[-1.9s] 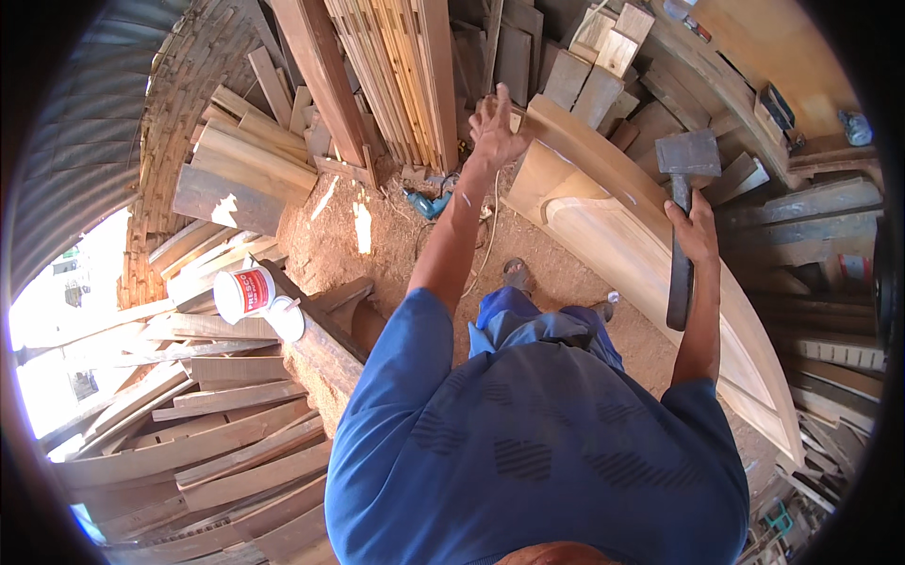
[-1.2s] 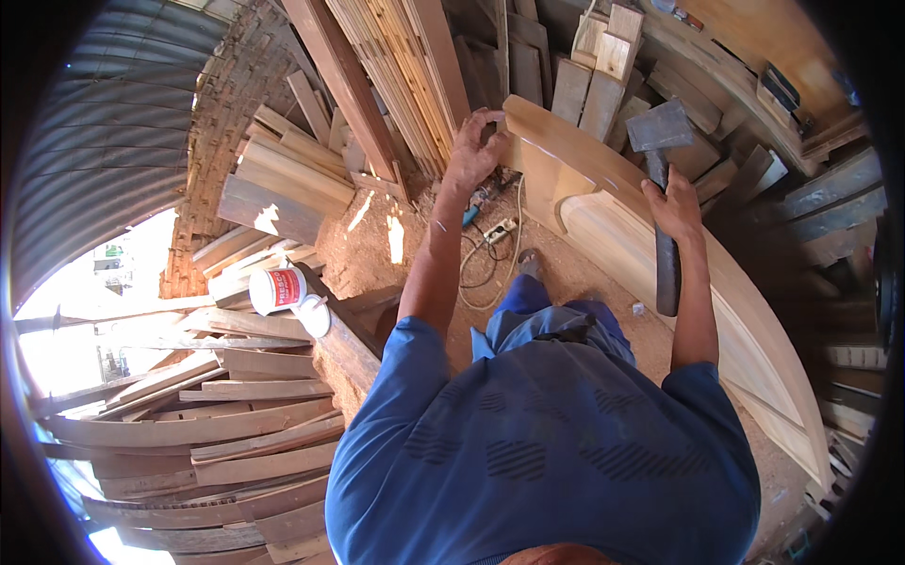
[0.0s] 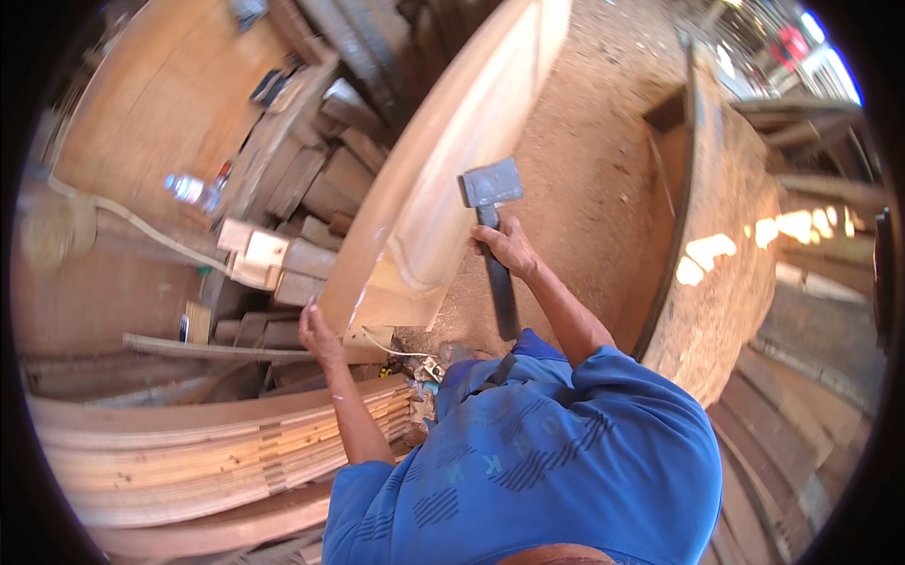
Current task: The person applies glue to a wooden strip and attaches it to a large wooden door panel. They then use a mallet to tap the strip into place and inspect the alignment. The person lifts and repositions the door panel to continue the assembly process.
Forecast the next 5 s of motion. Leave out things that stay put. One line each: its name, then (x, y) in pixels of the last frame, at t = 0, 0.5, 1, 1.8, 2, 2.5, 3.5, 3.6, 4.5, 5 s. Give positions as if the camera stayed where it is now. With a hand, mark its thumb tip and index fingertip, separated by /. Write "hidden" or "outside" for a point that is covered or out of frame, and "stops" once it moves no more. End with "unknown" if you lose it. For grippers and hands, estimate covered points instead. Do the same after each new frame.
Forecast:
large wooden panel door: (452, 155) (458, 151) (457, 136) (478, 139) (479, 143) (491, 136) (517, 192) (518, 189) (499, 182) (518, 195)
dark square-headed mallet: (492, 226) (639, 403) (618, 429) stops
left hand: (313, 308)/(314, 298) (295, 311)/(303, 298) (288, 306)/(299, 297) (357, 327)/(341, 298) (362, 331)/(345, 301) (380, 337)/(356, 307) (448, 366)/(420, 333) (448, 366)/(422, 333) (418, 355)/(401, 324) (402, 351)/(397, 313)
right hand: (479, 231)/(481, 234) (634, 398)/(632, 406) (604, 437)/(615, 434) (426, 276)/(444, 256) (407, 274)/(435, 253) (377, 286)/(426, 250) (453, 309)/(462, 297) (453, 310)/(462, 298) (407, 304)/(454, 273) (445, 320)/(474, 286)

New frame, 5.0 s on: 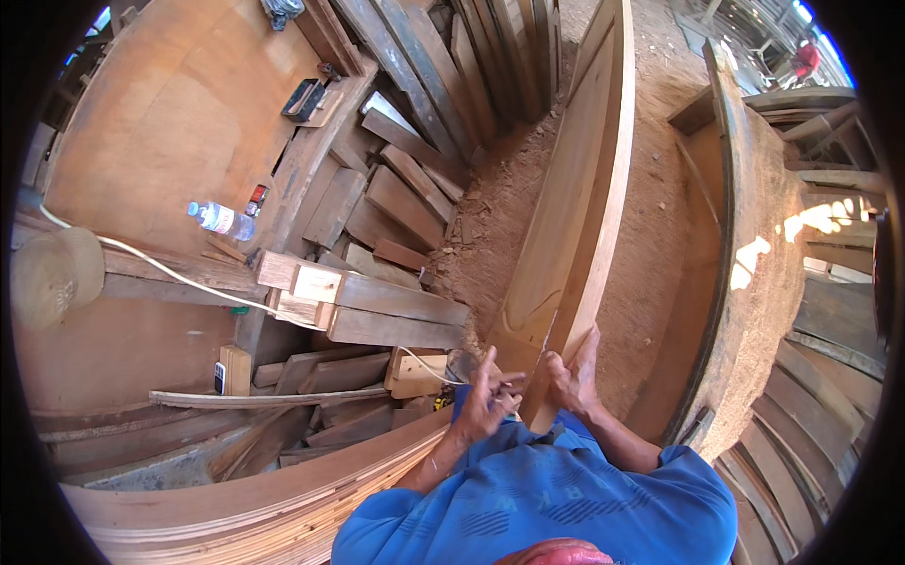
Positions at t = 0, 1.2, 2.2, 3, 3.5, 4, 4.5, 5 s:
large wooden panel door: (577, 212) (581, 213) (575, 217) (571, 208) (563, 189) (544, 183) (547, 187) (553, 180)
dark square-headed mallet: (697, 429) (697, 429) (697, 429) (697, 429) (697, 429) (697, 429) (675, 447) (604, 401)
left hand: (511, 394)/(494, 352) (513, 364)/(515, 365) (513, 364)/(512, 366) (510, 359)/(506, 361) (519, 405)/(511, 356) (485, 390)/(483, 352) (461, 386)/(457, 353) (476, 384)/(478, 350)
right hand: (557, 356)/(584, 317) (538, 365)/(571, 319) (539, 367)/(576, 323) (536, 365)/(572, 321) (505, 351)/(551, 313) (644, 380)/(665, 375) (640, 463)/(659, 470) (595, 421)/(599, 419)

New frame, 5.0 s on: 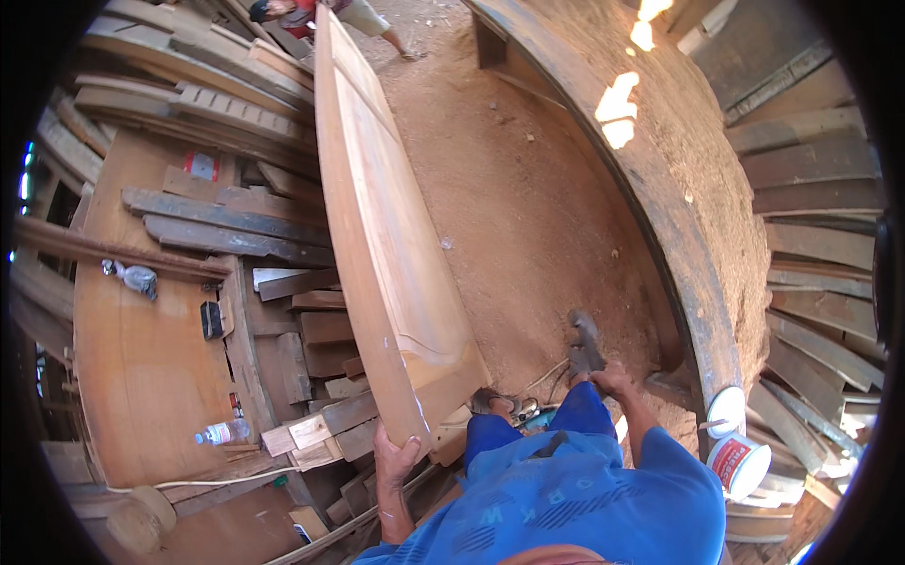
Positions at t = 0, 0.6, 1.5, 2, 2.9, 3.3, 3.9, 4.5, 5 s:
large wooden panel door: (389, 233) (358, 247) (316, 251) (328, 268) (341, 244) (466, 250) stops
dark square-headed mallet: (590, 353) (538, 322) stops
left hand: (415, 439)/(403, 414) (391, 445)/(378, 417) (377, 426)/(355, 418) (362, 424)/(332, 425) (330, 401)/(309, 407) (334, 354)/(310, 332) (429, 399)/(413, 387) (623, 366)/(622, 352) (608, 386)/(608, 370)
right hand: (592, 377)/(600, 370) (542, 345)/(549, 342) (407, 329)/(417, 324) (410, 402)/(400, 380) (481, 326)/(485, 323) (576, 310)/(582, 320) (629, 343)/(628, 344) (682, 428)/(678, 430) (687, 425)/(681, 428)

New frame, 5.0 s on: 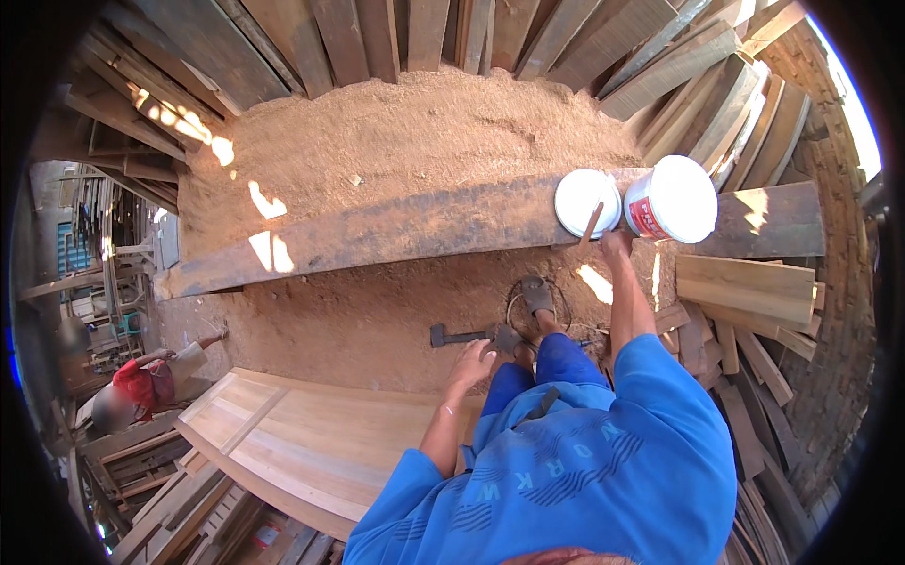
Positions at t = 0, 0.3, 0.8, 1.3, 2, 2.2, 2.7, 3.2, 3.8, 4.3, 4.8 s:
round white bucket lid: (587, 203) (580, 218) (589, 247) (694, 205) (707, 191) (693, 198) (680, 197) (677, 193) (678, 193) (685, 202) (690, 206)
thin wooden glue stick: (591, 226) (586, 242) (609, 284) (726, 233) (745, 202) (723, 213) (702, 207) (701, 217) (713, 217) (725, 217) (740, 228)
left hand: (495, 355)/(487, 340) (487, 370)/(478, 357) (505, 338)/(501, 322) (624, 244)/(605, 216) (641, 214)/(626, 188) (645, 211)/(631, 181) (665, 207)/(642, 185) (666, 199)/(644, 192) (653, 199)/(640, 188) (648, 213)/(625, 209) (711, 230)/(699, 200)
right hand: (605, 231)/(607, 236) (602, 243)/(605, 240) (625, 252)/(627, 252) (708, 219)/(709, 218) (700, 204)/(700, 203) (704, 201)/(701, 202) (705, 184)/(701, 187) (704, 170)/(700, 170) (707, 174)/(698, 171) (698, 171)/(696, 175) (696, 183)/(694, 189)

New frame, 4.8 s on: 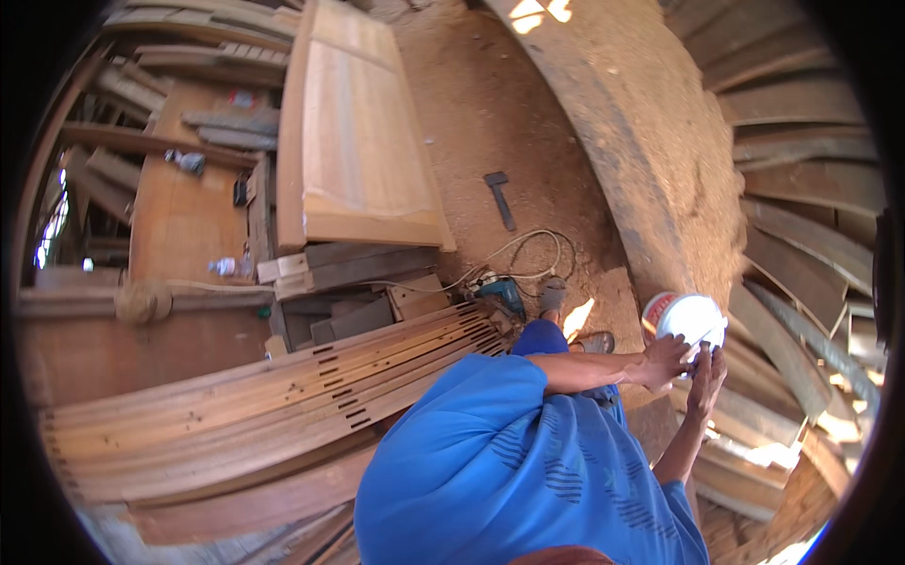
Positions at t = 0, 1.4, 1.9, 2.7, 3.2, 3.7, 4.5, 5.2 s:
white glue bucket with red label: (682, 323) (457, 322) (502, 381) (584, 392) (581, 394) (555, 404) hidden hidden
round white bucket lid: (693, 326) (464, 319) (509, 379) (588, 391) (585, 396) (558, 407) hidden hidden
thin wooden glue stick: (701, 349) (498, 306) (548, 345) (593, 381) hidden hidden hidden hidden
left hand: (666, 384)/(689, 364) (481, 301)/(501, 291) (523, 357)/(535, 353) (595, 377)/(606, 376) (596, 382)/(602, 392) (503, 385)/(498, 389) (314, 242)/(298, 253) (307, 236)/(298, 240)
right hand: (707, 345)/(701, 348) (508, 303)/(501, 300) (506, 348)/(514, 349) (518, 332)/(530, 322) (541, 326)/(543, 325) (492, 314)/(499, 306) (587, 146)/(593, 144) (539, 162)/(547, 165)

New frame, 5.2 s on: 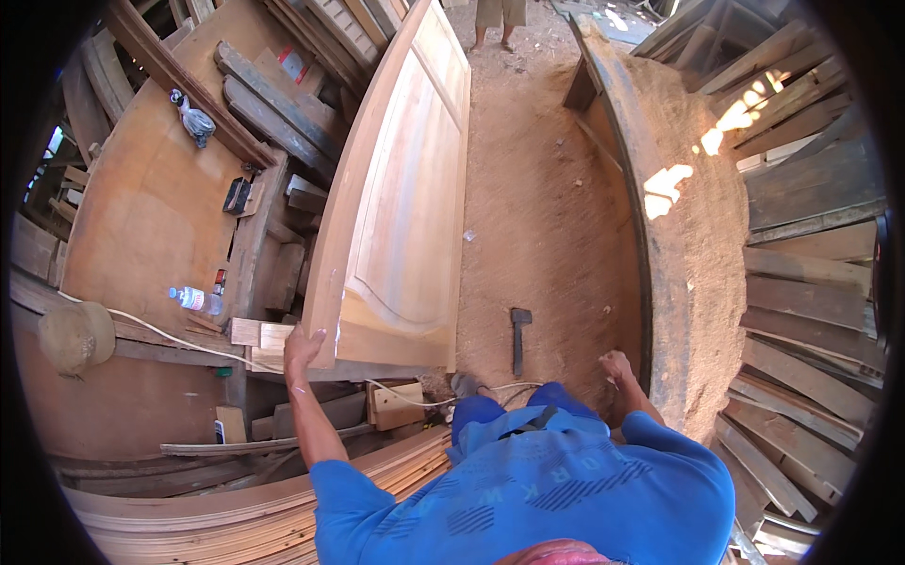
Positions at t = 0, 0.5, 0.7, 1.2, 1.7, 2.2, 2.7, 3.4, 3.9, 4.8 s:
large wooden panel door: (400, 191) (403, 221) (411, 229) (427, 195) (490, 220) (516, 221) (562, 235) (573, 247) (562, 252) (555, 208)
left hand: (326, 333)/(307, 323) (349, 334)/(328, 328) (370, 340)/(348, 337) (409, 342)/(385, 341) (426, 359)/(430, 347) (435, 362)/(432, 364) (458, 366)/(456, 373) (453, 356)/(458, 370) (435, 367)/(440, 369) (386, 370)/(396, 377)
right hand: (599, 358)/(602, 361) (592, 362)/(594, 360) (571, 339)/(572, 342) (404, 304)/(421, 282) (467, 323)/(474, 303) (499, 326)/(523, 308) (547, 341)/(579, 329) (614, 346)/(639, 338) (658, 340)/(671, 334) (721, 350)/(711, 348)

